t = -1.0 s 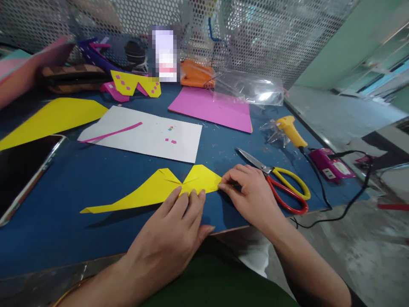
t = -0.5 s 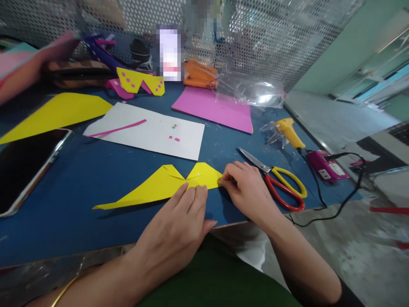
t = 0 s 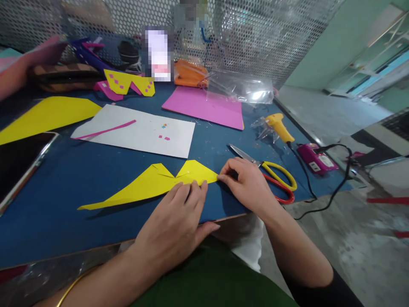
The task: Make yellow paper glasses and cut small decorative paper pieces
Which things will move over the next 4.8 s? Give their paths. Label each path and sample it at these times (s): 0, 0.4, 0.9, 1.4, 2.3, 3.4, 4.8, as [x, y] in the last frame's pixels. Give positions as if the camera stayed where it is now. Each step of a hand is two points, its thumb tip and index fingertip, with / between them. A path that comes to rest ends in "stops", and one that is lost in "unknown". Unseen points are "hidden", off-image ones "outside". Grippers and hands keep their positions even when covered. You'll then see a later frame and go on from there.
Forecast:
left hand: [215, 221]/[208, 184] [214, 218]/[208, 183] [210, 213]/[209, 184] [204, 212]/[205, 191] [206, 214]/[208, 185] [185, 224]/[188, 194] [162, 187]/[156, 196]
right hand: [219, 175]/[223, 179] [222, 174]/[221, 174] [215, 202]/[211, 183] [206, 201]/[203, 186] [211, 214]/[215, 180] [184, 223]/[184, 193] [172, 224]/[172, 193]

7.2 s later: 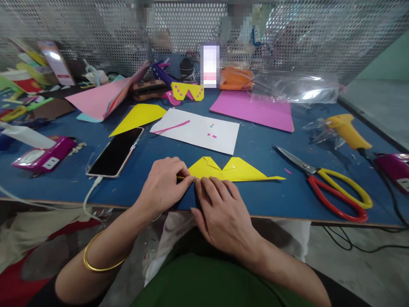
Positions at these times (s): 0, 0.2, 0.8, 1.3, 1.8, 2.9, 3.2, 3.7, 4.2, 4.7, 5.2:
left hand: [191, 175]/[185, 182] [192, 175]/[185, 181] [185, 175]/[177, 180] [181, 175]/[173, 182] [177, 175]/[168, 181] [182, 202]/[187, 181] [191, 204]/[196, 181] [198, 206]/[200, 181] [207, 209]/[200, 182] [219, 216]/[217, 181] [227, 218]/[222, 179]
right hand: [193, 208]/[196, 181] [192, 208]/[196, 180] [194, 208]/[196, 180] [190, 209]/[189, 182] [190, 209]/[190, 182] [191, 207]/[188, 182] [197, 207]/[193, 184] [202, 206]/[197, 183] [221, 200]/[217, 182] [252, 193]/[247, 179] [262, 195]/[262, 177]

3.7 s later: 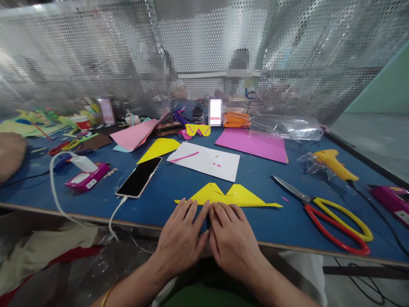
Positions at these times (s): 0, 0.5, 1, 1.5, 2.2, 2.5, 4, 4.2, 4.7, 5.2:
left hand: [206, 227]/[208, 204] [213, 232]/[207, 204] [225, 241]/[223, 205] [233, 243]/[227, 203] [224, 233]/[216, 203] [204, 231]/[193, 201] [237, 231]/[237, 205] [238, 230]/[236, 204] [232, 229]/[235, 204] [237, 230]/[235, 203]
right hand: [209, 227]/[205, 205] [225, 221]/[223, 205] [253, 216]/[249, 204] [263, 219]/[262, 202] [228, 225]/[227, 206] [229, 225]/[227, 207] [269, 221]/[263, 204] [249, 222]/[244, 204] [241, 222]/[235, 203] [248, 220]/[244, 201]

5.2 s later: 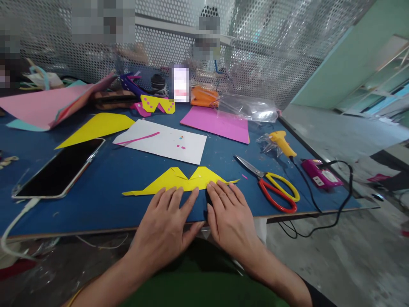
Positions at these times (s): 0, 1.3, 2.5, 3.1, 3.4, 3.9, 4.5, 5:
left hand: [198, 217]/[197, 190] [198, 217]/[197, 189] [197, 220]/[193, 192] [142, 220]/[139, 195] [171, 218]/[168, 190] [199, 224]/[199, 193] [192, 198]/[198, 190] [189, 194]/[193, 191]
right hand: [209, 205]/[207, 186] [221, 205]/[222, 183] [202, 207]/[197, 192] [205, 206]/[198, 190] [204, 206]/[198, 191] [229, 198]/[226, 185] [224, 190]/[220, 187] [214, 189]/[213, 192]

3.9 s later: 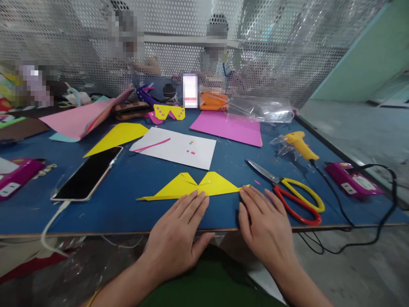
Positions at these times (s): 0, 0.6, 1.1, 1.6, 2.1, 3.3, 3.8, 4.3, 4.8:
left hand: [210, 231]/[209, 198] [202, 204]/[208, 195] [199, 199]/[203, 196] [202, 200]/[204, 199] [204, 196]/[205, 199] [202, 188]/[199, 196] [199, 189]/[197, 195] [220, 212]/[215, 197] [218, 209]/[216, 190]
right hand: [241, 205]/[237, 191] [235, 196]/[230, 192] [224, 195]/[224, 198] [228, 196]/[224, 196] [221, 191]/[218, 195] [223, 190]/[222, 193] [223, 188]/[220, 192] [222, 188]/[222, 193] [228, 187]/[229, 189]

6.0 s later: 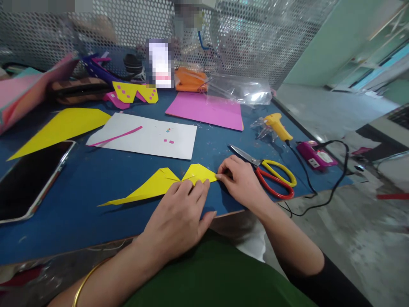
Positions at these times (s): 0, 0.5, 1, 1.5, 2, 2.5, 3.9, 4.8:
left hand: [210, 209]/[209, 183] [205, 211]/[208, 185] [206, 215]/[203, 188] [201, 220]/[197, 190] [173, 192]/[173, 195] [171, 185]/[165, 194] [157, 188]/[152, 199] [155, 188]/[147, 198]
right hand: [220, 174]/[220, 177] [212, 198]/[205, 180] [213, 199]/[209, 180] [208, 203]/[203, 182] [189, 215]/[182, 190] [186, 215]/[181, 190] [175, 219]/[170, 192] [160, 223]/[161, 192]

